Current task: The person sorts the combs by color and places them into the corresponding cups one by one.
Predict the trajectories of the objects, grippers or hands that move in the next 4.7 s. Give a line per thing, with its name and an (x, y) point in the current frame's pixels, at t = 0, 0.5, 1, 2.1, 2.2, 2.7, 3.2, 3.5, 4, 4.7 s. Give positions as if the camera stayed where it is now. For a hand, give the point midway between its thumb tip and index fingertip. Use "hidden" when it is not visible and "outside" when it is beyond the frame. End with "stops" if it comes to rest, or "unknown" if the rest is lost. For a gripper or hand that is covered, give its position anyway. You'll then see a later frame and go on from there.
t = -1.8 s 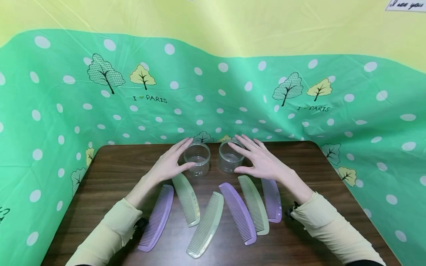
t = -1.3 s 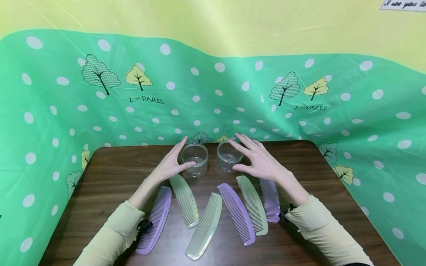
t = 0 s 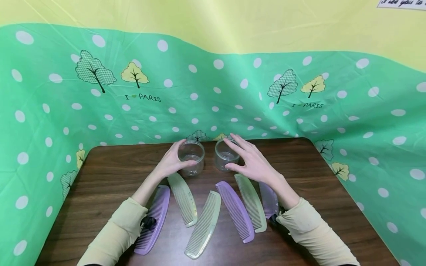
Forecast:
clear glass cup: (191, 158) (185, 157) (181, 156) (175, 155) stops
left hand: (197, 151) (190, 149) (187, 149) (180, 148) stops
right hand: (232, 154) (220, 161) (202, 175) (170, 210) (167, 214) (163, 224) (161, 228) (162, 229) (164, 227) (163, 222)

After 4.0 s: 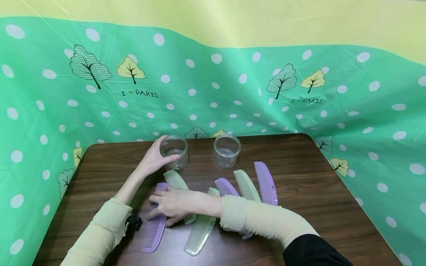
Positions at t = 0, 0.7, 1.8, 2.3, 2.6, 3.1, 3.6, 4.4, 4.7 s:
clear glass cup: (174, 152) (174, 152) (173, 151) (167, 153) (165, 155) (166, 156) (167, 158) stops
purple comb: (156, 217) (158, 219) (166, 220) (169, 218) (171, 205) (177, 169) (184, 141) (182, 122) (179, 122)
pale green comb: (175, 180) (175, 180) (175, 180) (175, 180) (175, 180) (183, 205) (182, 207) stops
left hand: (179, 145) (178, 145) (177, 145) (170, 145) (168, 148) (169, 151) stops
right hand: (162, 225) (162, 220) (174, 221) (178, 212) (182, 197) (190, 166) (198, 146) (191, 128) (189, 126)

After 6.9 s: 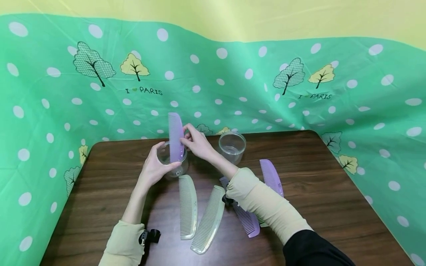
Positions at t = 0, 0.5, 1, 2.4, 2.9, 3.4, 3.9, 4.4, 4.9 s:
purple comb: (176, 139) (175, 145) stops
right hand: (186, 136) (186, 140) (190, 137) (213, 157) (223, 163) (232, 171) (237, 180) (238, 189) (240, 193)

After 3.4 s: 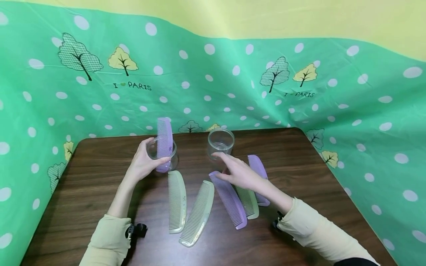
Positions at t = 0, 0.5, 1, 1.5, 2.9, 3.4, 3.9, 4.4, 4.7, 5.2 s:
purple comb: (230, 199) (230, 199) (230, 199) (230, 199) (228, 198) (229, 196) (227, 192) (220, 179) (217, 173) (210, 163)
right hand: (220, 165) (226, 175) (227, 184) (228, 188) (230, 188) (230, 182) (230, 179) (226, 168) (225, 162) (221, 154)

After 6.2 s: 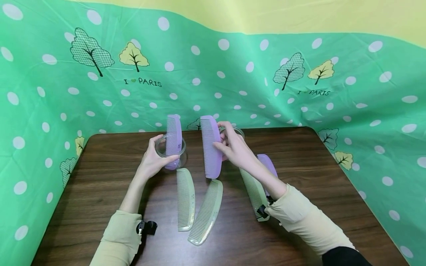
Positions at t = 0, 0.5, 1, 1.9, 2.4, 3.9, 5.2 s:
purple comb: (212, 147) (208, 140) (203, 133) (191, 119) (184, 118) (174, 141) (175, 141)
right hand: (220, 135) (219, 128) (214, 122) (203, 108) (194, 107) (186, 130) (210, 126)

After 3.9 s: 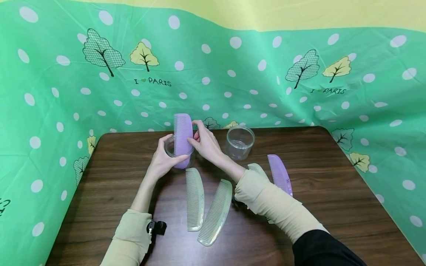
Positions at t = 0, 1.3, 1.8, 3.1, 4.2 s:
clear glass cup: (179, 151) (180, 152) (180, 152) (174, 155) (180, 165)
purple comb: (178, 141) (178, 141) (178, 141) (174, 145) (180, 154)
purple comb: (184, 140) (184, 140) (184, 140) (178, 144) (183, 152)
left hand: (184, 144) (184, 145) (184, 145) (177, 149) (183, 159)
right hand: (195, 130) (220, 126) (252, 126) (288, 149) (285, 160)

